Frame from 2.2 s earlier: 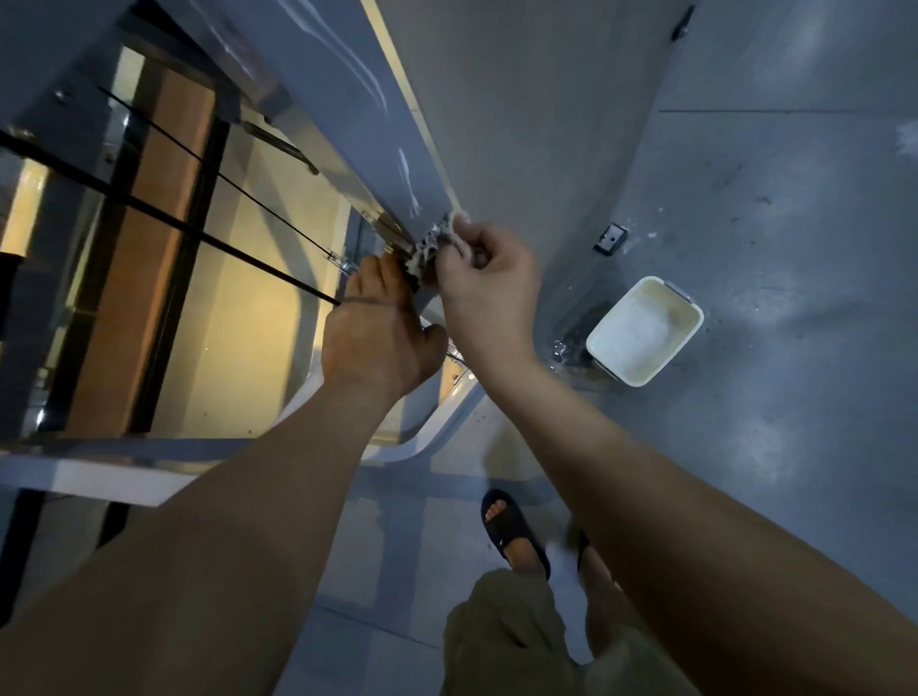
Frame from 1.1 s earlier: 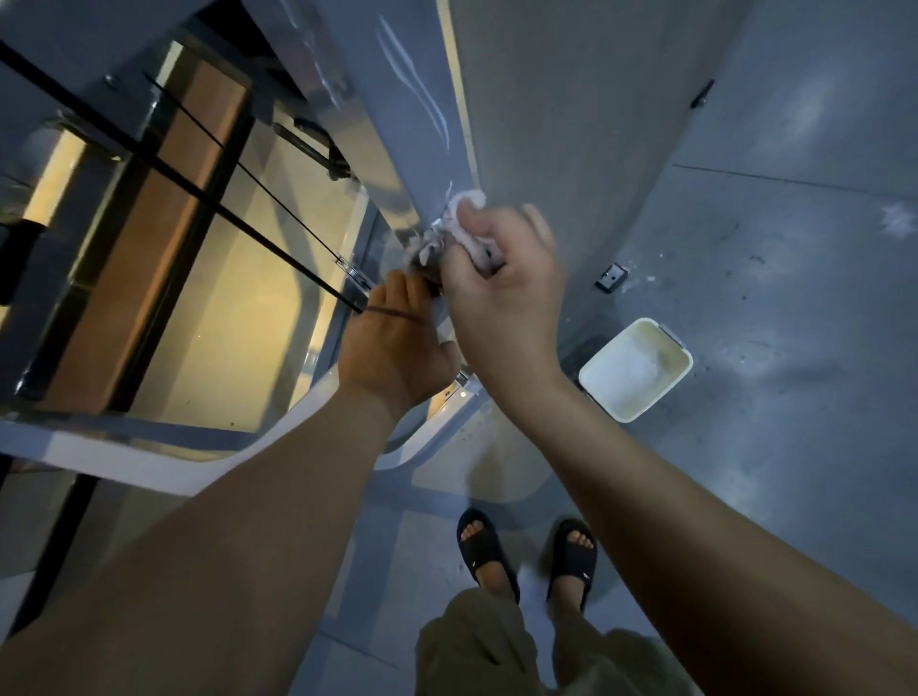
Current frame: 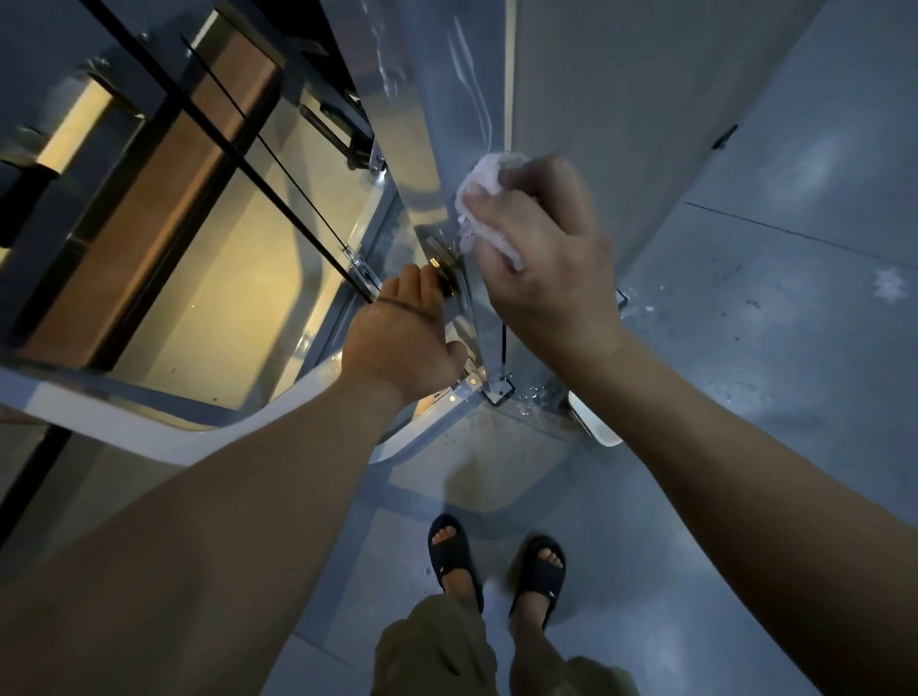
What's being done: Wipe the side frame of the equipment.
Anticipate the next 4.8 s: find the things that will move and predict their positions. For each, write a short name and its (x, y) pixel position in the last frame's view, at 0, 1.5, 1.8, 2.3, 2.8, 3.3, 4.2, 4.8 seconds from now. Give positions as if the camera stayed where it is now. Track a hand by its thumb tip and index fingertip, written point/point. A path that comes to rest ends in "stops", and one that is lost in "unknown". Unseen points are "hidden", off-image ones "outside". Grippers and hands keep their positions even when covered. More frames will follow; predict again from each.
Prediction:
small white cleaning cloth: (483, 201) (473, 224) (474, 196) (493, 293) (428, 341) (458, 255) (404, 179) (452, 234)
left hand: (456, 341)/(433, 287) (462, 330)/(425, 289) (461, 330)/(425, 284) (450, 327)/(415, 279) (433, 352)/(412, 326) (454, 293)/(471, 283) (406, 216)/(436, 219) (431, 261)/(441, 236)
right hand: (497, 214)/(482, 203) (494, 239)/(464, 228) (503, 201)/(464, 191) (518, 284)/(491, 278) (490, 359)/(460, 329) (553, 245)/(522, 270) (488, 166)/(513, 213) (486, 170)/(522, 210)

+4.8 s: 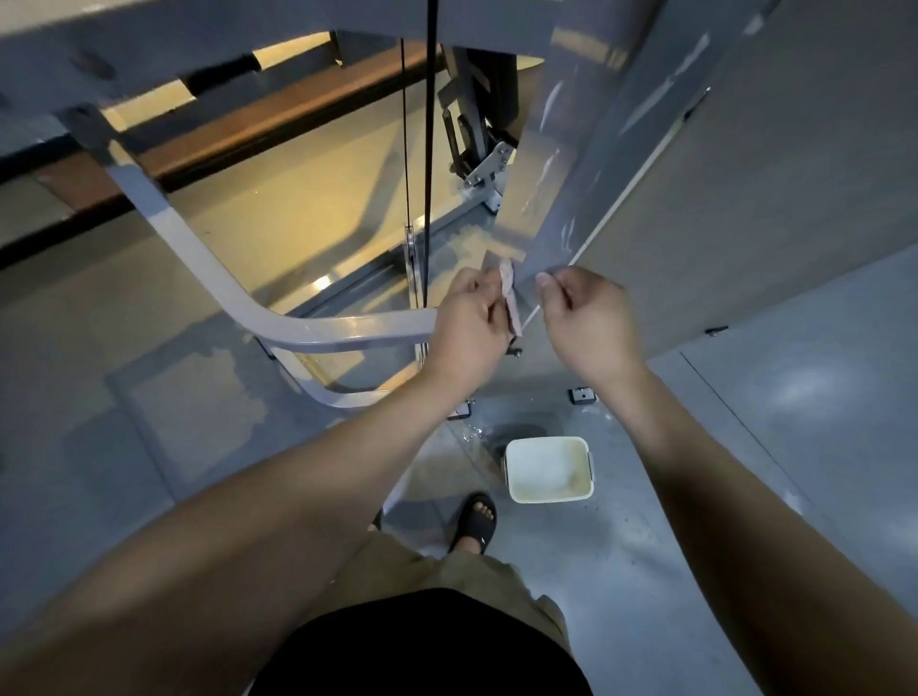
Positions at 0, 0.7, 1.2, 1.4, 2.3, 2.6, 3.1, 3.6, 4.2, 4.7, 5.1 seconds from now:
small white cleaning cloth: (508, 294) (387, 312) (429, 315) (418, 320) (536, 336) (543, 360) (540, 340) (554, 272) (572, 241) (583, 228) (597, 195)
left hand: (487, 302)/(501, 290) (378, 330)/(380, 307) (442, 329)/(435, 328) (414, 328)/(422, 336) (493, 328)/(499, 333) (536, 352)/(541, 353) (532, 320)/(539, 313) (495, 287)/(504, 247) (502, 320)/(504, 271) (554, 287)/(541, 189) (540, 279)/(539, 195)
right hand: (548, 275)/(554, 308) (501, 350)/(525, 377) (492, 348)/(518, 372) (483, 348)/(503, 374) (572, 315)/(565, 306) (581, 321)/(570, 328) (553, 334)/(551, 319) (570, 287)/(571, 275) (594, 252)/(588, 232) (613, 231)/(594, 221) (619, 216)/(599, 202)

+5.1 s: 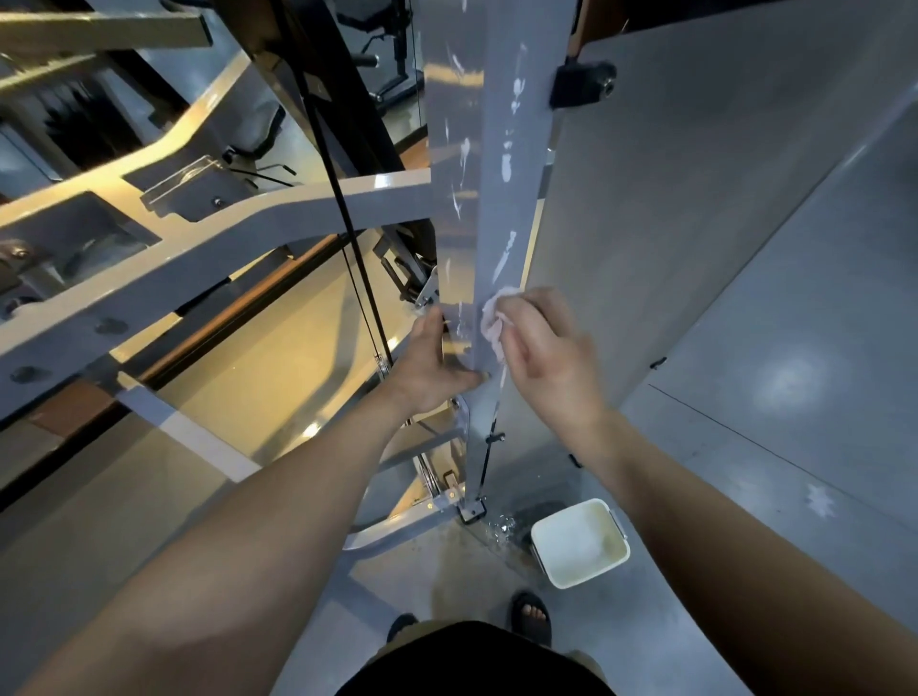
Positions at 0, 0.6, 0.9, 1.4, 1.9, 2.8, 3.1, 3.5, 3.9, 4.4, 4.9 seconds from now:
small white cleaning cloth: (495, 317) (493, 316) (489, 321) (495, 362) (490, 386) (458, 370) (444, 353) (453, 340) (455, 332) (460, 302) (458, 306)
left hand: (485, 377)/(464, 318) (484, 376)/(465, 315) (486, 377)/(461, 312) (488, 377)/(465, 315) (467, 379)/(468, 374) (465, 367)/(451, 335) (435, 362)/(432, 342) (445, 347)/(454, 346) (445, 342)/(448, 323) (452, 328)/(451, 291) (450, 324)/(451, 290)
right hand: (514, 326)/(499, 320) (513, 332)/(493, 321) (514, 347)/(490, 326) (526, 384)/(501, 368) (509, 378)/(490, 364) (472, 350)/(457, 354) (488, 329)/(492, 346) (493, 326)/(503, 345) (488, 326)/(497, 349) (487, 326)/(501, 352) (491, 317)/(512, 351)

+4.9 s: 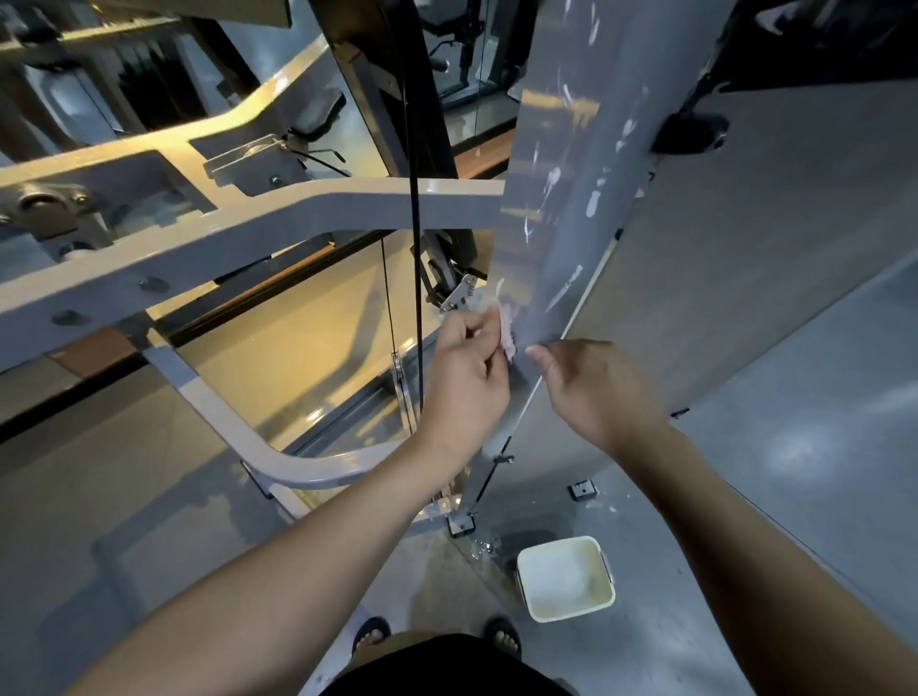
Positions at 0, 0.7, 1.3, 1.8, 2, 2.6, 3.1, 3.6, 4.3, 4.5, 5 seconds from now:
small white cleaning cloth: (503, 327) (501, 289) (510, 312) (506, 279) (506, 286) (489, 334) (496, 250) (501, 287) (492, 360) (502, 283) (507, 310)
left hand: (493, 344)/(499, 310) (493, 317)/(500, 279) (497, 338)/(505, 288) (487, 320)/(494, 264) (487, 326)/(495, 273) (482, 344)/(492, 327) (477, 284)/(485, 237) (485, 310)/(495, 269) (491, 371)/(492, 355) (488, 305)/(497, 271) (500, 352)/(488, 296)
right hand: (536, 345)/(552, 383) (533, 345)/(547, 379) (535, 344)/(543, 380) (535, 342)/(545, 380) (535, 345)/(544, 379) (535, 343)/(537, 371) (535, 342)/(538, 374) (537, 343)/(542, 377) (544, 350)/(542, 364) (544, 349)/(549, 379) (546, 351)/(553, 376)

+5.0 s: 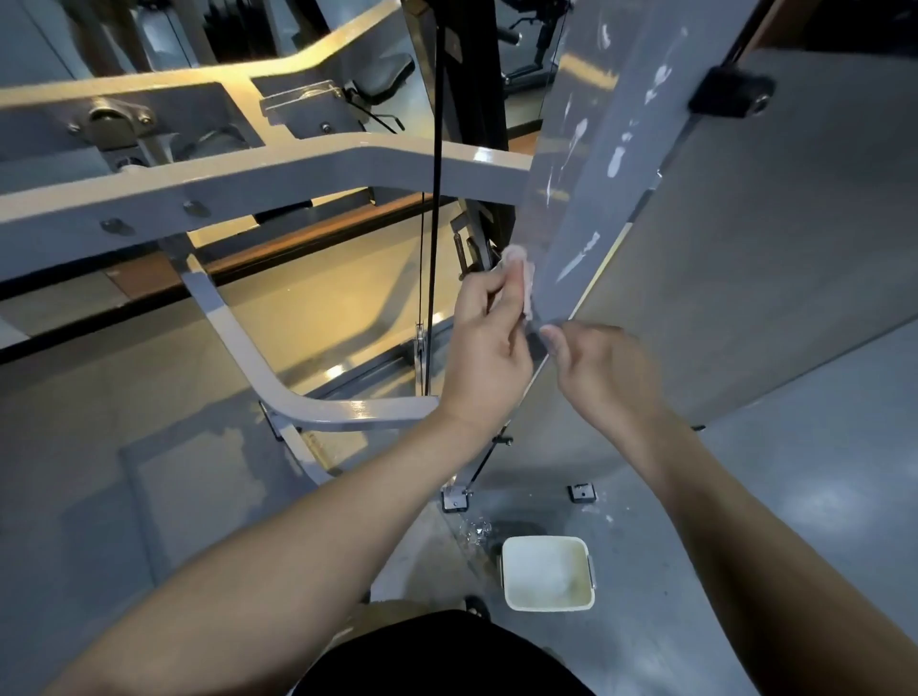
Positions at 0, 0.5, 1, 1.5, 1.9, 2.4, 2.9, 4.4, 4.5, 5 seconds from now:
small white cleaning cloth: (521, 276) (480, 373) (495, 408) (454, 385) (431, 381) (407, 363) (467, 383) (604, 271) (585, 271) (589, 258)
left hand: (506, 317)/(503, 258) (466, 372)/(485, 356) (457, 392)/(477, 391) (441, 352)/(458, 350) (425, 329)/(434, 376) (410, 289)/(410, 311) (449, 351)/(450, 310) (534, 333)/(521, 229) (533, 330)/(544, 228) (534, 326)/(548, 226)
right hand: (554, 325)/(558, 353) (533, 369)/(543, 394) (535, 392)/(537, 400) (464, 356)/(473, 364) (460, 347)/(458, 356) (433, 344)/(442, 368) (496, 388)/(506, 385) (609, 274)/(619, 245) (598, 281)/(601, 252) (603, 287)/(603, 253)

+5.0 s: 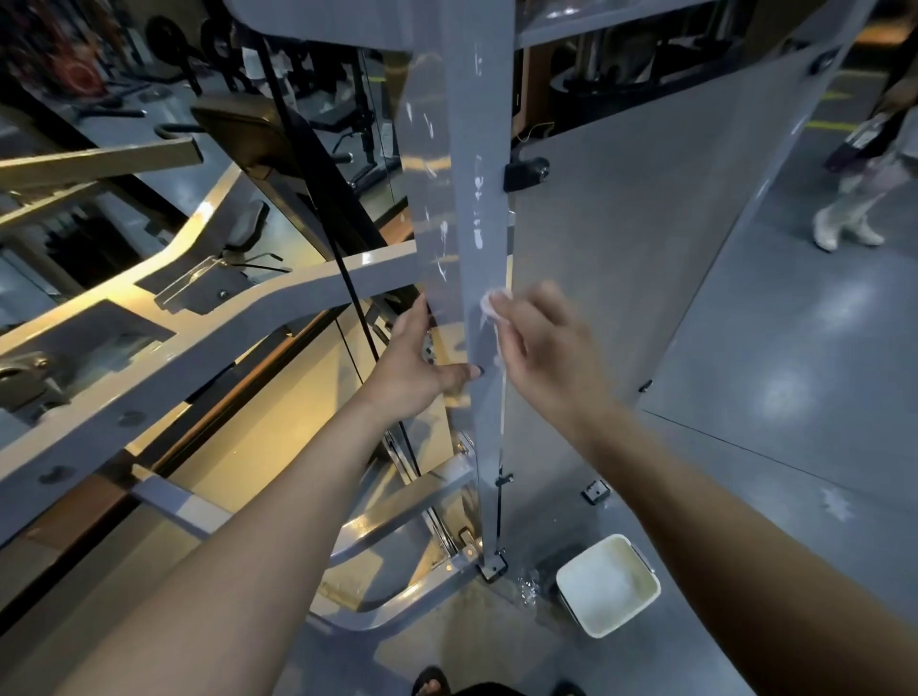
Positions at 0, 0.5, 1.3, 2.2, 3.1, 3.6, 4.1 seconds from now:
small white cleaning cloth: (493, 304) (494, 294) (496, 348) (483, 291) (493, 256) (481, 238) (477, 197)
left hand: (480, 370)/(451, 292) (476, 370)/(446, 295) (475, 371)/(443, 294) (475, 370)/(446, 294) (494, 346)/(445, 284) stops
right hand: (514, 318)/(500, 297) (519, 308)/(500, 285) (524, 357)/(493, 346) (517, 297)/(481, 285) (516, 266)/(494, 243) (502, 243)/(487, 214) (499, 188)/(494, 156)

